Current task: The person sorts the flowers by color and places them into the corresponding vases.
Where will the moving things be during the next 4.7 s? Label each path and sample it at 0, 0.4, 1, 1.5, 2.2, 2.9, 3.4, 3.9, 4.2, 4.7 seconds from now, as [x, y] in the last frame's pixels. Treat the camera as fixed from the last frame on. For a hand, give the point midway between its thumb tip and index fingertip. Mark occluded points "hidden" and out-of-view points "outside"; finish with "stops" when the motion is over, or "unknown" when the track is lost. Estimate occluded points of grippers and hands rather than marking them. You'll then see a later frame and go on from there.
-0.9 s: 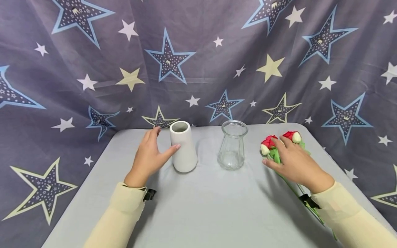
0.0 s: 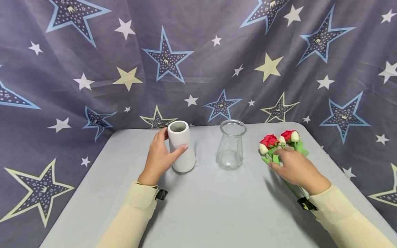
white tulip with green leaves: [269, 163] [269, 163] [269, 163] [269, 163] [277, 168] [278, 169] [277, 168] [277, 161] [277, 157] [277, 150]
left hand: [173, 136] [174, 138] [174, 138] [175, 140] [176, 144] unknown
right hand: [266, 159] [269, 161] [272, 165] [275, 175] [281, 180] [280, 180] [282, 180] [282, 174] [282, 171] [278, 162]

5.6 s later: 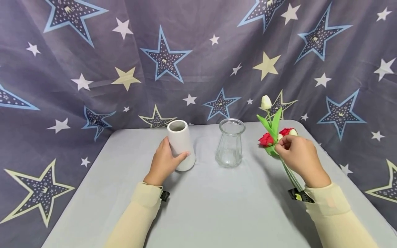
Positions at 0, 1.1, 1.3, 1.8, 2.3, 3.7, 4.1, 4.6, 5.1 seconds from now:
white tulip with green leaves: [274, 132] [260, 118] [256, 117] [245, 115] [239, 111] [225, 97] [223, 95] [218, 93] [216, 92]
right hand: [274, 146] [256, 131] [252, 129] [242, 127] [235, 124] [217, 111] [212, 108] [205, 106] [201, 104]

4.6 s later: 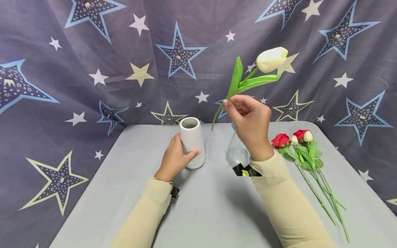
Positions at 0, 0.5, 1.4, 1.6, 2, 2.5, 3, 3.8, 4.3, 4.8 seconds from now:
white tulip with green leaves: [234, 90] [232, 88] [225, 92] [224, 93] [218, 96] [213, 102] [209, 106] [204, 113] [202, 115] [196, 121]
right hand: [221, 103] [217, 101] [208, 104] [207, 105] [204, 107] [201, 112] [198, 116] [195, 122] [194, 124] [192, 128]

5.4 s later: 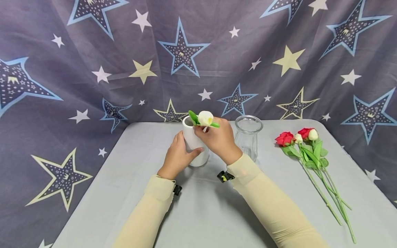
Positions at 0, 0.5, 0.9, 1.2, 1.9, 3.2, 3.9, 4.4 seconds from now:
white tulip with green leaves: [198, 121] [197, 122] [196, 120] [193, 123] [188, 124] stops
right hand: [194, 128] [194, 128] [194, 127] [191, 129] [189, 130] [195, 140] [206, 147] [212, 151]

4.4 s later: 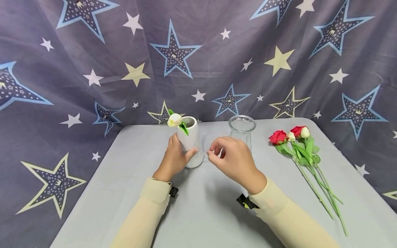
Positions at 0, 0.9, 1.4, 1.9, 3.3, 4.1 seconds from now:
right hand: [207, 152] [221, 157] [232, 161] [243, 164] [278, 153] [297, 155]

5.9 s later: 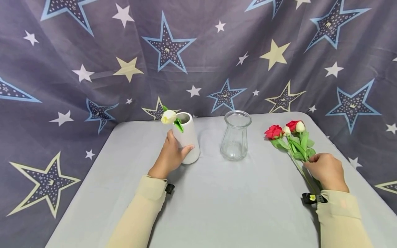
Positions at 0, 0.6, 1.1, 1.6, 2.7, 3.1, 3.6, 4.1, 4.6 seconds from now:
white tulip with green leaves: [304, 152] [304, 151] [304, 153] [306, 153] [309, 149] [308, 146] [309, 141] [309, 136] [308, 133]
right hand: [301, 164] [302, 165] [303, 165] [305, 166] [307, 159] [307, 158] [306, 153] [304, 148] [302, 145]

